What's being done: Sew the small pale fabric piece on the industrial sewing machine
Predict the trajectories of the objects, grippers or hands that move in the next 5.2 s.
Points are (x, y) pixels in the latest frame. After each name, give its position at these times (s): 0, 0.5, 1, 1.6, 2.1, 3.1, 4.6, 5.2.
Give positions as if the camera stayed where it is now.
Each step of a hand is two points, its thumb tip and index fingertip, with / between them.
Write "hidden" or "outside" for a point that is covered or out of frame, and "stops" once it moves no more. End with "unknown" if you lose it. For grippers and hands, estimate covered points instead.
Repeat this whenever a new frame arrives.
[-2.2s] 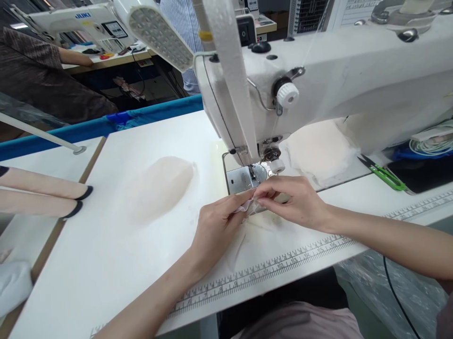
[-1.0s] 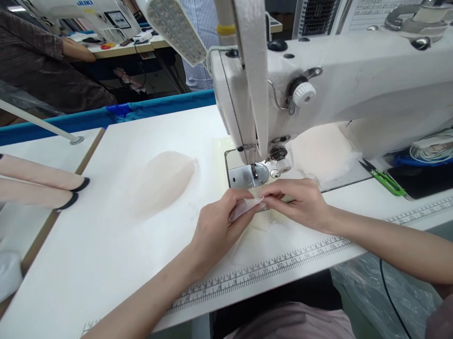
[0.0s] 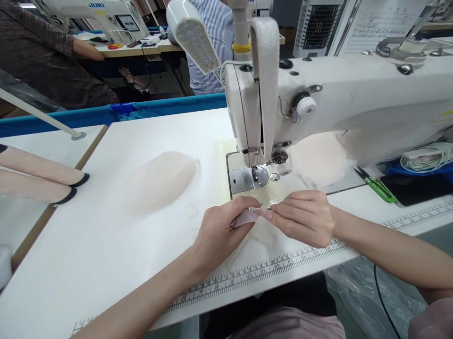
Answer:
small pale sheer fabric piece: (250, 217) (252, 219) (253, 208) (258, 195) (258, 194) (260, 191) (253, 190) (252, 192)
left hand: (250, 211)/(257, 210) (252, 214)/(264, 213) (255, 209)/(251, 217) (259, 213)/(267, 202) (255, 205)/(263, 193) (257, 200)/(262, 189) (257, 195)/(257, 186) (256, 195)/(250, 201)
right hand: (269, 213)/(276, 222) (266, 218)/(273, 224) (263, 203)/(264, 206) (265, 185)/(264, 188) (273, 191)/(264, 188) (273, 188)/(265, 182) (268, 184)/(263, 185) (265, 185)/(264, 188)

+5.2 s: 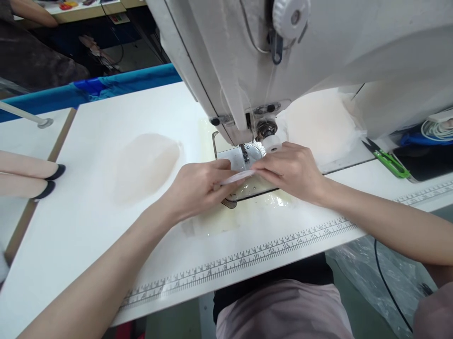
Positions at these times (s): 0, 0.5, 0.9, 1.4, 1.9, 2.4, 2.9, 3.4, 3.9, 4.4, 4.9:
small pale sheer fabric piece: (241, 176) (246, 177) (246, 173) (244, 171) (245, 168) (244, 167) (243, 166) (242, 164) (234, 169) (240, 168) (248, 169)
left hand: (244, 179)/(240, 186) (238, 192)/(253, 180) (236, 190)/(254, 178) (235, 178)/(250, 164) (236, 186)/(249, 173) (237, 182)/(247, 169) (235, 177)/(246, 165) (240, 179)/(245, 163) (224, 172)/(239, 164) (223, 174)/(244, 166) (238, 185)/(252, 170)
right hand: (254, 167)/(254, 170) (261, 179)/(260, 187) (259, 178)/(261, 186) (265, 163)/(255, 171) (263, 169)/(252, 170) (262, 167)/(251, 165) (267, 164)/(250, 162) (267, 165)/(250, 161) (258, 176)/(245, 182) (246, 187)/(249, 174) (253, 169)/(254, 158)

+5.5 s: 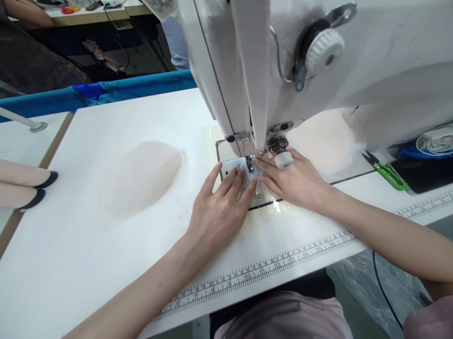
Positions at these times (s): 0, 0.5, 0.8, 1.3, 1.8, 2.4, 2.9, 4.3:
small pale sheer fabric piece: (253, 179) (251, 180) (252, 179) (251, 179) (250, 179) (249, 176) (248, 173) (233, 280)
left hand: (245, 195)/(256, 182) (243, 195)/(251, 178) (243, 198)/(252, 183) (244, 196)/(252, 180) (241, 192)/(251, 176) (240, 188)/(250, 173) (239, 182)/(245, 166) unknown
right hand: (260, 177)/(258, 166) (271, 181)/(256, 184) (270, 185)/(259, 190) (273, 183)/(260, 188) (276, 180)/(259, 184) (275, 179)/(258, 183) (270, 174)/(255, 173) (237, 224)/(215, 246)

